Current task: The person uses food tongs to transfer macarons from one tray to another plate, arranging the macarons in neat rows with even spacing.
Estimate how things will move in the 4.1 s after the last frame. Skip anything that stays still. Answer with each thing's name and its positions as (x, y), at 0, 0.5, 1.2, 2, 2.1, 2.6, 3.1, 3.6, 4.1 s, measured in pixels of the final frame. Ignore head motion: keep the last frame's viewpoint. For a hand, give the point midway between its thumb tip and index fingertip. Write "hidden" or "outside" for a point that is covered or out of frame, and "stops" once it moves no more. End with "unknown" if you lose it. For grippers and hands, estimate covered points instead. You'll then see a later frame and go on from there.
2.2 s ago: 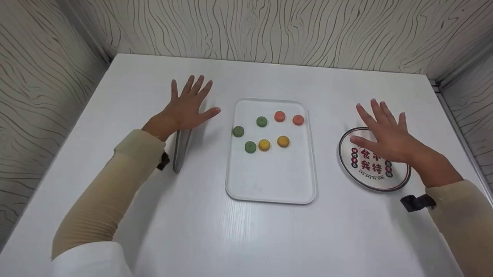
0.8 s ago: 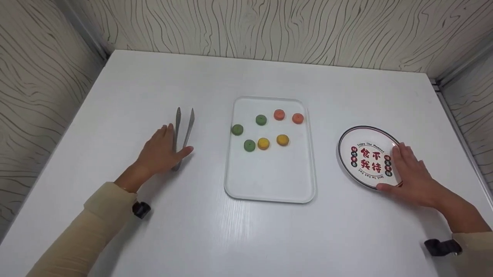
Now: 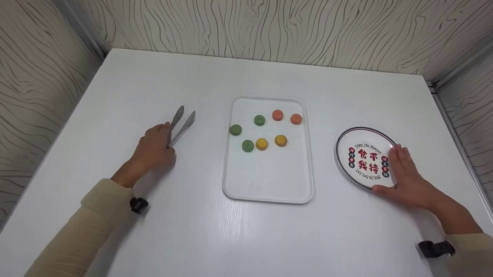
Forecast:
metal food tongs: (171, 136) (171, 133) (169, 124) (172, 118) (173, 117) (181, 115) (190, 115) (198, 119) (205, 120)
round plate with red lettering: (368, 158) (362, 157) (358, 154) stops
left hand: (174, 141) (179, 139) (177, 131) (183, 124) (184, 123) (191, 121) (201, 122) (210, 127) (216, 129)
right hand: (388, 174) (381, 171) (377, 169) unknown

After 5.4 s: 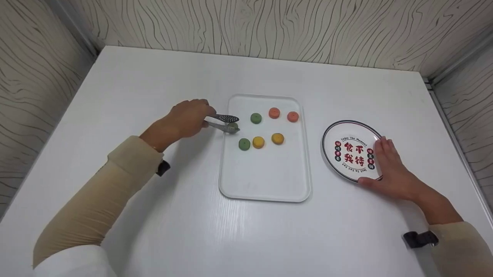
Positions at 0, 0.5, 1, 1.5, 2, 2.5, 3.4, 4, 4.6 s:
metal food tongs: (208, 120) (211, 119) (212, 118) (217, 117) (224, 117) (234, 118) (258, 115) (274, 114) (293, 111)
green macaron: (232, 128) (235, 127) (238, 125) (244, 123) (251, 123) (260, 124) (283, 122) (298, 122) (316, 119)
left hand: (217, 129) (220, 130) (221, 128) (227, 127) (232, 127) (242, 127) (265, 125) (282, 123) (300, 122)

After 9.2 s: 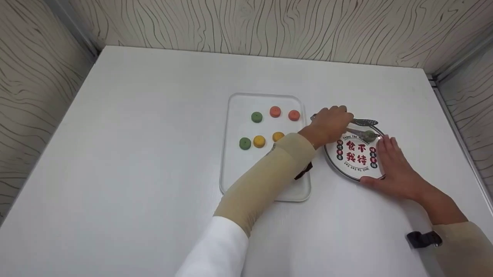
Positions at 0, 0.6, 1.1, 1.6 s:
metal food tongs: (349, 125) (343, 117) (334, 112) (326, 110)
left hand: (353, 133) (349, 125) (340, 121) (333, 119)

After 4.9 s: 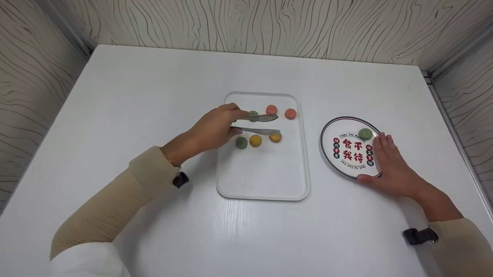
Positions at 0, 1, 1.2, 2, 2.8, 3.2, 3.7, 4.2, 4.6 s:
metal food tongs: (242, 123) (221, 129) (217, 131) (208, 136) (209, 138) stops
left hand: (252, 132) (231, 137) (227, 140) (219, 146) stops

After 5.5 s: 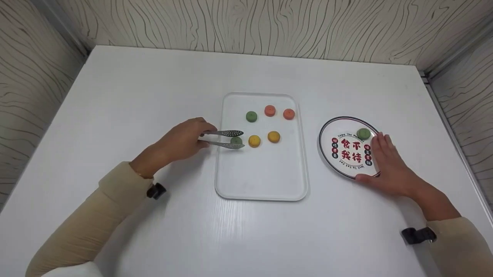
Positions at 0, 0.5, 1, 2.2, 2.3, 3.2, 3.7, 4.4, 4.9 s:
metal food tongs: (209, 137) (204, 138) (204, 138) (211, 129) (212, 127) (237, 116) (256, 112) (284, 111) (297, 112)
green macaron: (236, 142) (236, 142) (236, 142) (243, 133) (245, 132) (270, 122) (289, 118) (314, 117) (327, 119)
left hand: (218, 147) (214, 147) (214, 147) (220, 139) (222, 138) (246, 127) (265, 123) (292, 121) (304, 121)

